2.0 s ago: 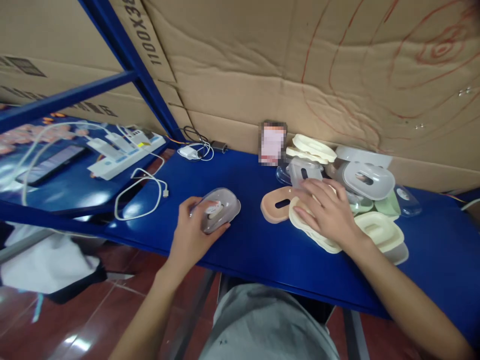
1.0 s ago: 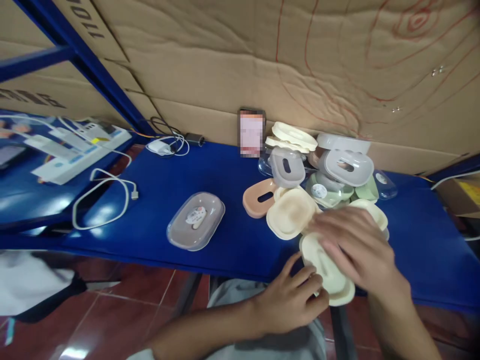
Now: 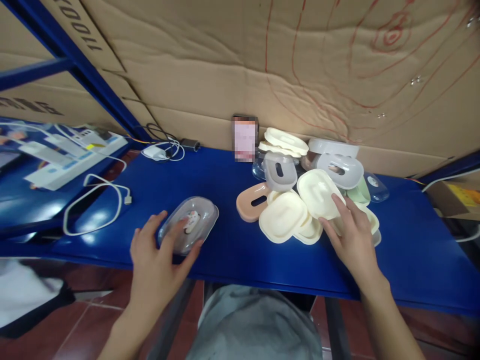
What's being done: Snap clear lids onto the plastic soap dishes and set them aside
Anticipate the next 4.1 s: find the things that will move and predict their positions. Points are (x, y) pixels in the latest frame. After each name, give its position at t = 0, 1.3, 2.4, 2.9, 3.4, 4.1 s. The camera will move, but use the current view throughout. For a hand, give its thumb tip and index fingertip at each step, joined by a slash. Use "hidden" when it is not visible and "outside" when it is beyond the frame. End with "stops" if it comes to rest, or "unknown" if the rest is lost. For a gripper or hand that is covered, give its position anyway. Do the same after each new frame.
clear lid with sticker: (190, 222) (266, 254) hidden (299, 141) stops
grey slotted soap dish insert: (190, 226) (291, 296) (314, 262) (259, 293) (411, 249) (399, 233)
cream soap dish base: hidden (292, 287) hidden (263, 288) (187, 229) (194, 208)
left hand: (195, 238)/(188, 220) (259, 275)/(259, 231) (286, 175)/(292, 161) outside/(253, 259) (200, 242)/(166, 215) (270, 264)/(274, 240)
right hand: (321, 221)/(332, 196) (317, 304)/(309, 309) (319, 274)/(327, 272) (260, 349)/(260, 304) (391, 277)/(408, 264) (379, 246)/(397, 235)

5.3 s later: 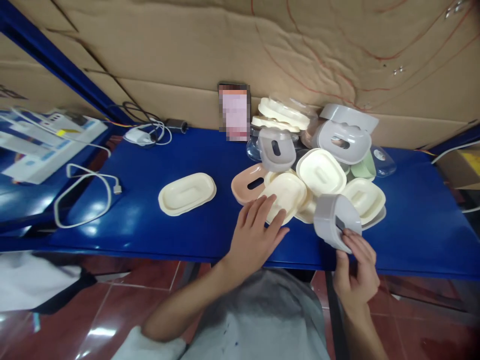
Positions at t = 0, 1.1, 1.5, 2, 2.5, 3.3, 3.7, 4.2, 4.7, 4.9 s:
clear lid with sticker: (297, 110) (297, 110) (297, 110) (297, 110) (297, 110) (303, 109) (306, 106) (275, 240) (268, 242) (265, 243)
grey slotted soap dish insert: (337, 222) (331, 208) (316, 229) (274, 245) (269, 244) (269, 242) (268, 242) (267, 243) stops
cream soap dish base: (285, 196) (277, 246) (273, 249) (274, 244) (269, 244) (269, 241) (268, 241) (266, 239) hidden hidden
left hand: (282, 227)/(283, 215) (260, 266)/(266, 265) (266, 267)/(268, 247) (265, 266)/(271, 249) (258, 265)/(264, 246) (257, 260)/(264, 241) (256, 261)/(264, 243) (259, 262)/(250, 224) (259, 264)/(256, 230) (253, 264)/(252, 236)
right hand: (337, 251)/(340, 239) (333, 234)/(330, 221) (323, 257)/(317, 247) (284, 269)/(273, 263) (283, 268)/(269, 260) (298, 129)/(297, 101) (301, 116)/(299, 95) (292, 265)/(287, 253) (287, 267)/(267, 261) (281, 270)/(268, 262)

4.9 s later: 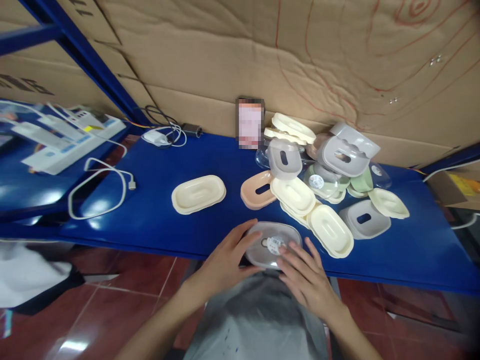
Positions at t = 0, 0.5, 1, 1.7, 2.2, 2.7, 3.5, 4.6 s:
clear lid with sticker: (273, 244) (136, 236) (165, 172) stops
grey slotted soap dish insert: (272, 246) (137, 240) (166, 177) stops
cream soap dish base: (199, 194) (199, 194) (199, 194) (258, 241) (277, 241) (276, 237) (255, 252) hidden
cream soap dish base: (293, 194) (293, 194) (293, 194) (293, 194) (293, 194) (293, 194) (293, 194) (292, 205)
grey slotted soap dish insert: (284, 158) (284, 158) (284, 158) (284, 158) (285, 158) (294, 183) (286, 243) (273, 253)
left hand: (259, 265)/(260, 237) (146, 252)/(108, 241) (176, 207)/(159, 187) (239, 259)/(246, 257) (259, 256)/(265, 251) (257, 250)/(261, 246) (259, 268)/(260, 235) (254, 263)/(258, 253)
right hand: (286, 272)/(274, 262) (269, 274)/(257, 265) (275, 241)/(264, 225) (290, 203)/(286, 186) (291, 173)/(283, 168) (299, 200)/(296, 183) (298, 277)/(286, 263) (303, 229)/(297, 208)

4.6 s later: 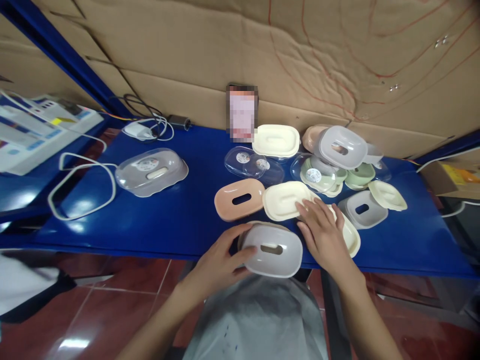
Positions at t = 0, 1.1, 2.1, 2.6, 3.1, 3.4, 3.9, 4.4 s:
grey slotted soap dish insert: (271, 250) (268, 242) (270, 238) (267, 240) (266, 242) (266, 245) (236, 250) (142, 223)
clear lid with sticker: (315, 174) (315, 174) (313, 174) (281, 234) (269, 239) (269, 243) (237, 247) (141, 219)
left hand: (251, 260)/(255, 250) (257, 264)/(253, 249) (261, 259)/(257, 243) (261, 260)/(260, 229) (260, 262)/(260, 233) (257, 260)/(259, 236) (225, 266)/(224, 243) (182, 232)/(147, 214)
right hand: (301, 224)/(295, 203) (308, 257)/(301, 242) (324, 185)/(328, 173) (304, 236)/(302, 212) (277, 268)/(274, 237) (277, 264)/(273, 239) (282, 261)/(282, 230) (283, 242)/(281, 219)

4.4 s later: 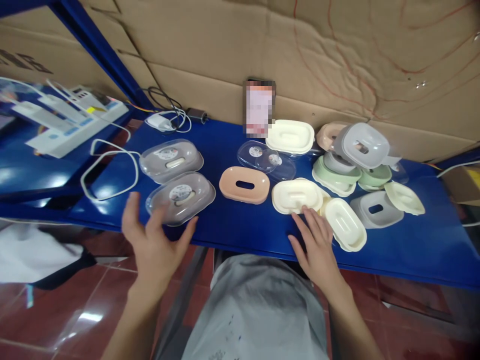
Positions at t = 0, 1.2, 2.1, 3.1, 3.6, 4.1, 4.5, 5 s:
cream soap dish base: (297, 196) (271, 217) (261, 219) hidden hidden hidden (222, 137) (222, 137)
peach slotted soap dish insert: (245, 185) (271, 217) (263, 219) (267, 218) (229, 170) (224, 149) (221, 135) (221, 135)
clear lid with sticker: (277, 163) (277, 163) (271, 194) (268, 215) (228, 166) (223, 143) (219, 130) (219, 130)
clear lid with sticker: (255, 154) (255, 154) (255, 154) (255, 154) (255, 154) (255, 154) (264, 179) (256, 202)
left hand: (197, 218)/(169, 196) (266, 239)/(271, 230) (263, 240)/(251, 205) (262, 238)/(263, 205) (236, 190)/(214, 155) unknown
right hand: (292, 236)/(292, 212) (289, 242)/(281, 230) (291, 220)/(284, 198) (281, 234)/(275, 215) (282, 236)/(288, 208) (279, 234)/(276, 212) (284, 231)/(280, 212) (340, 236)/(342, 219)

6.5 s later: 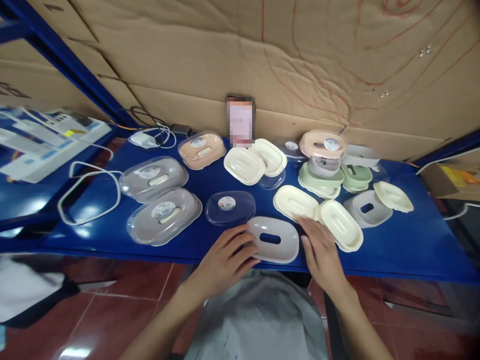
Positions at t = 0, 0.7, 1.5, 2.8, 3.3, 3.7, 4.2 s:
clear lid with sticker: (230, 207) (230, 207) (249, 205) (222, 191) (205, 177) stops
grey slotted soap dish insert: (271, 239) (279, 228) (275, 231) (224, 195) (207, 182) stops
cream soap dish base: (295, 204) (279, 228) (275, 230) (223, 194) (208, 182) stops
cream soap dish base: (244, 165) (244, 165) (244, 165) (244, 165) (244, 165) (257, 185) (274, 232)
left hand: (256, 258)/(258, 253) (262, 252)/(271, 244) (248, 226)/(252, 211) (218, 216)/(233, 200) (254, 215)/(258, 195) (265, 220)/(270, 210) (257, 248)/(272, 239)
right hand: (303, 239)/(297, 219) (292, 249)/(294, 223) (289, 250)/(301, 221) (292, 250)/(288, 231) (293, 249)/(286, 234) (326, 244)/(325, 228) (327, 186)/(322, 180)

